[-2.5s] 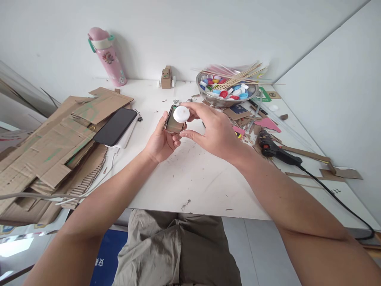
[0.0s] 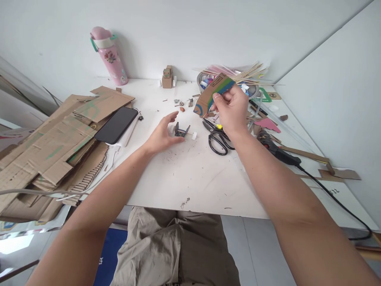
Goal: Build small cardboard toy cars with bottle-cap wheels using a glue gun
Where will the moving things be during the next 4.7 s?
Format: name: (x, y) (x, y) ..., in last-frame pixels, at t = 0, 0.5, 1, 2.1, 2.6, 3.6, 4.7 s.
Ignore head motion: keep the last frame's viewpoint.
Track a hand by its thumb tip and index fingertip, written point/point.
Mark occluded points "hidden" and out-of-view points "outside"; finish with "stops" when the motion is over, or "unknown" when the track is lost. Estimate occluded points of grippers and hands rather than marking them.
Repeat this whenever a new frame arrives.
folded cardboard strip with green and blue print: (213, 94) (183, 123) (183, 125) (185, 134) (188, 137) (189, 134) (186, 130)
left hand: (182, 137)/(178, 113) (184, 119)/(174, 120) (182, 123)/(173, 122) (181, 125)/(176, 127) (186, 127)/(174, 130) (213, 135)/(188, 152) (205, 132)/(186, 145)
right hand: (204, 94)/(205, 92) (178, 124)/(185, 121) (182, 127)/(183, 120) (183, 118)/(184, 126) (176, 137)/(184, 129) (178, 129)/(180, 134) (172, 126)/(188, 135)

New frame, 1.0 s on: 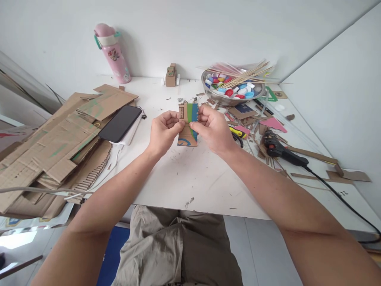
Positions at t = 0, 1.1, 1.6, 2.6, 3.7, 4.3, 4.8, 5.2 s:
folded cardboard strip with green and blue print: (188, 124) (190, 133) (193, 136) (194, 133) (193, 129) (193, 123) (191, 127) (191, 126)
left hand: (187, 122)/(178, 121) (185, 124)/(181, 126) (191, 126)/(179, 129) (220, 134)/(193, 151) (213, 131)/(191, 144) (186, 107)/(192, 133) (190, 110)/(195, 134) (190, 116)/(196, 126)
right hand: (186, 126)/(188, 119) (190, 116)/(190, 125) (182, 136)/(189, 128) (183, 128)/(186, 132) (179, 125)/(194, 134) (191, 111)/(194, 118) (188, 134)/(198, 130) (188, 133)/(197, 132)

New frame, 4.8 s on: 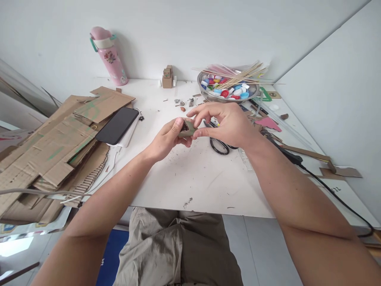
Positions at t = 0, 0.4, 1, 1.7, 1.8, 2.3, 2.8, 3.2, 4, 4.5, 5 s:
cardboard car chassis with white bottle-cap wheels: (179, 126) (179, 126) (179, 126) (179, 126) (179, 126) (179, 126) (179, 126) (183, 133) (183, 130) (183, 130) (184, 126)
folded cardboard strip with green and blue print: (188, 128) (187, 127) (184, 127) (185, 128) (185, 128) (187, 126) (196, 113) (195, 120) (190, 127) stops
left hand: (186, 112)/(192, 134) (186, 117)/(192, 127) (190, 115)/(188, 124) (189, 118)/(194, 120) (190, 119)/(192, 118) (190, 116)/(191, 116) (180, 120)/(171, 109) (180, 139)/(181, 129) (188, 141)/(174, 127) (187, 139)/(180, 128) (187, 133)/(180, 124)
right hand: (184, 135)/(194, 131) (185, 133)/(193, 133) (184, 134)/(188, 128) (180, 135)/(192, 129) (181, 134)/(193, 129) (181, 133)/(192, 126) (191, 120)/(203, 112) (189, 125)/(201, 117) (188, 130)/(194, 124) (188, 132)/(191, 127) (187, 135)/(185, 121)

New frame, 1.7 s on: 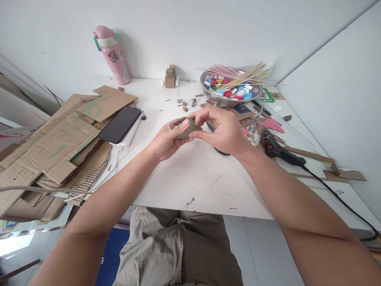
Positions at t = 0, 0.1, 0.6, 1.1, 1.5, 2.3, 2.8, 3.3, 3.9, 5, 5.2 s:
cardboard car chassis with white bottle-cap wheels: (182, 126) (182, 126) (182, 126) (182, 126) (185, 133) (186, 130) (187, 130) (188, 126) (189, 122) stops
folded cardboard strip with green and blue print: (188, 128) (188, 128) (190, 126) (199, 113) (198, 120) (193, 127) (194, 130) (193, 128) (196, 125) stops
left hand: (193, 118)/(197, 120) (194, 119)/(195, 118) (194, 116)/(194, 116) (183, 120)/(174, 108) (183, 139)/(183, 129) (191, 141)/(177, 127) (190, 139)/(182, 128) (190, 133)/(183, 124) (190, 127)/(185, 120) (192, 125)/(188, 118) (190, 122)/(187, 118)
right hand: (183, 135)/(195, 129) (184, 134)/(196, 129) (184, 133)/(195, 126) (194, 120)/(206, 112) (192, 125)/(204, 117) (191, 130)/(197, 124) (190, 132)/(194, 127) (190, 135)/(188, 121) (194, 130)/(190, 118) (196, 128)/(187, 120) (195, 128)/(184, 120)

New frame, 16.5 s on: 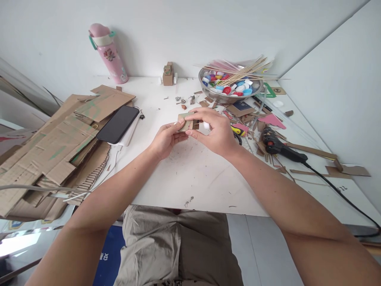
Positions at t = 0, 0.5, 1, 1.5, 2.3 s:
cardboard car chassis with white bottle-cap wheels: (192, 125) (187, 125) (186, 131) (190, 120) (195, 126)
folded cardboard strip with green and blue print: (185, 122) (183, 121) (185, 134) (192, 113) (189, 125)
left hand: (187, 116)/(186, 124) (184, 115)/(183, 122) (184, 111)/(184, 127) (195, 127)/(185, 112) (192, 121)/(189, 123)
right hand: (183, 130)/(178, 123) (186, 133)/(176, 119) (190, 130)/(176, 127) (183, 123)/(187, 117) (186, 131)/(183, 117)

